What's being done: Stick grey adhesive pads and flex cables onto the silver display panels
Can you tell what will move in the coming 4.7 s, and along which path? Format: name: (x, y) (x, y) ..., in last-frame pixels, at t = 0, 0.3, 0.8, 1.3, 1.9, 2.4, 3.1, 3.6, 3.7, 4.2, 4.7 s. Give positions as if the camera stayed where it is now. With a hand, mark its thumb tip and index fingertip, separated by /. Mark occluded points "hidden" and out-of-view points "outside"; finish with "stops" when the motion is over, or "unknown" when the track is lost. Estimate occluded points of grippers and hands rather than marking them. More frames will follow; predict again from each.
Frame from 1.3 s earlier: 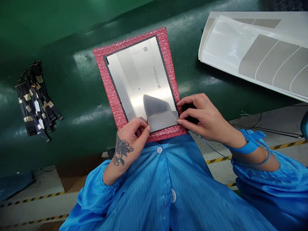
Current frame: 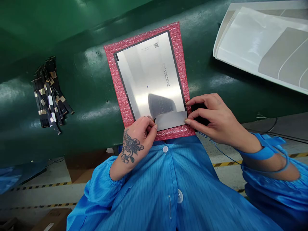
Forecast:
grey adhesive pad: (171, 120) (171, 120) (170, 120) (167, 121) (166, 120) (159, 121) stops
black flex cable: hidden hidden hidden hidden hidden hidden (43, 110) outside (51, 125) (128, 105) (129, 120)
left hand: (154, 125)/(154, 131) (154, 125)/(154, 131) (148, 126)/(149, 126) (149, 141)/(151, 128) (167, 139)/(161, 116) (112, 121)/(87, 104) (42, 93)/(37, 101) outside (27, 99)/(41, 104) (131, 88)/(147, 100) (139, 104)/(143, 121)
right hand: (187, 118)/(189, 122) (188, 118)/(190, 122) (194, 116)/(193, 117) (172, 136)/(166, 124) (161, 138)/(166, 113) (195, 98)/(193, 80) (183, 64)/(177, 60) (177, 69)/(172, 65) (152, 93)/(151, 99) (128, 132)/(150, 129) (137, 136)/(149, 142)

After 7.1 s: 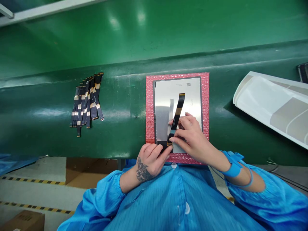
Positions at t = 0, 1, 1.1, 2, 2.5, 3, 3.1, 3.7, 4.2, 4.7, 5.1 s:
silver display panel with pink bubble wrap: (179, 115) (173, 120) (170, 122) (113, 45) stops
black flex cable: (177, 119) (112, 40) stops
white backing sheet of grey pads: (278, 110) (278, 110) (278, 110) (278, 110) (278, 110) (299, 118) (300, 117) outside (183, 125) (181, 124) (183, 122)
grey adhesive pad: hidden hidden hidden hidden hidden hidden hidden outside (174, 124) (170, 126) (172, 125)
left hand: (167, 153)/(170, 147) (158, 138)/(154, 128) (164, 134)/(158, 130) outside (181, 130)/(189, 132) (180, 127)/(185, 130) (180, 128)/(185, 130) (189, 121)/(191, 108) (159, 108)/(164, 105) (171, 118)/(178, 104) (172, 118)/(178, 103)
right hand: (170, 136)/(174, 141) (182, 148)/(183, 129) (186, 150)/(183, 132) (200, 137)/(195, 127) (248, 124)/(234, 119) (307, 106)/outside outside outside (186, 110)/(179, 110) (180, 112)/(177, 111) (180, 114)/(177, 112)

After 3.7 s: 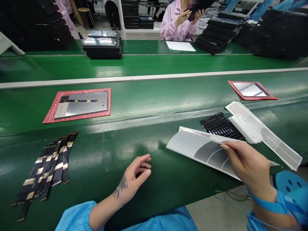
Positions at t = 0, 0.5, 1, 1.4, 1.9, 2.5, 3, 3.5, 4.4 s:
white backing sheet of grey pads: (214, 153) (148, 172) (144, 172) (145, 170) (142, 169) (143, 173) (143, 169) (144, 170) (145, 171)
grey adhesive pad: (202, 150) (140, 173) (136, 178) (137, 176) (135, 175) (136, 179) (136, 176) (137, 176) (140, 179)
left hand: (148, 170)/(151, 157) (127, 160)/(132, 156) (137, 168)/(141, 155) (137, 168)/(141, 154) (135, 166)/(141, 156) (137, 168)/(140, 157) (136, 164)/(140, 164) (136, 165)/(140, 168) (135, 170)/(142, 166)
right hand: (221, 145)/(216, 144) (147, 159)/(143, 159) (143, 162)/(140, 162) (142, 164)/(139, 163) (142, 164)/(138, 165) (141, 165)/(139, 166) (142, 164)/(139, 167) (142, 166)/(137, 169) (142, 166)/(136, 168)

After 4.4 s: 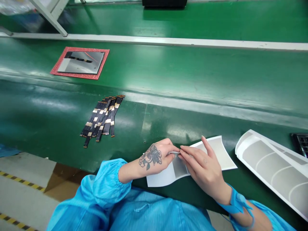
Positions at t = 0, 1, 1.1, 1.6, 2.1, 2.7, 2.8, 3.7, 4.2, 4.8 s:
white backing sheet of grey pads: (188, 162) (186, 173) (192, 176) (207, 174) outside outside outside stops
grey adhesive pad: (179, 166) (193, 178) (197, 183) outside outside outside outside (279, 205) outside (222, 169)
left hand: (173, 154)/(182, 154) (186, 164)/(186, 156) (188, 166)/(187, 157) (205, 155)/(207, 154) outside outside outside (255, 188)/(265, 193) outside (245, 172)/(219, 159)
right hand: (185, 155)/(179, 154) (196, 164)/(189, 161) (202, 169)/(192, 164) outside outside outside outside (295, 225)/(290, 218) outside (252, 170)/(235, 164)

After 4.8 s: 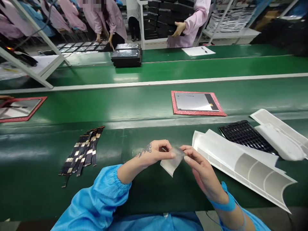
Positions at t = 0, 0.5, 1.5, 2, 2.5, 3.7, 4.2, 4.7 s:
grey adhesive pad: (172, 161) (161, 154) (169, 157) (194, 166) (245, 173) (162, 170) (166, 175) (168, 179)
silver display panel with pink bubble wrap: (196, 103) (196, 103) (176, 104) (170, 125) (159, 166) (160, 150) stops
left hand: (178, 156)/(169, 154) (163, 152)/(158, 150) (167, 95)/(164, 97) unknown
right hand: (185, 155)/(182, 156) (169, 151)/(172, 153) (178, 154)/(174, 156) (205, 167)/(204, 170) (248, 176)/(249, 176) (172, 168)/(177, 177) (176, 173)/(181, 183) (180, 178)/(183, 189)

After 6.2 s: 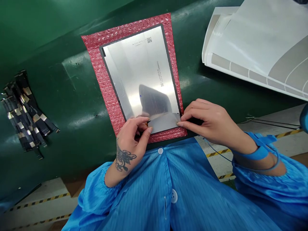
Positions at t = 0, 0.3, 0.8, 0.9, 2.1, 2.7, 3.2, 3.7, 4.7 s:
left hand: (148, 128)/(149, 120) (149, 128)/(150, 120) (149, 128)/(150, 121) (149, 128)/(150, 121) (149, 127)/(152, 121) (149, 128)/(152, 121) (149, 128)/(152, 121) (149, 128)/(152, 120) (160, 143)/(160, 124)
right hand: (178, 121)/(182, 126) (178, 122)/(182, 127) (179, 121)/(181, 125) (179, 121)/(182, 126) (179, 121)/(182, 125) (179, 121)/(181, 126) (179, 121)/(181, 125) (179, 120)/(182, 125) (153, 145)/(151, 123)

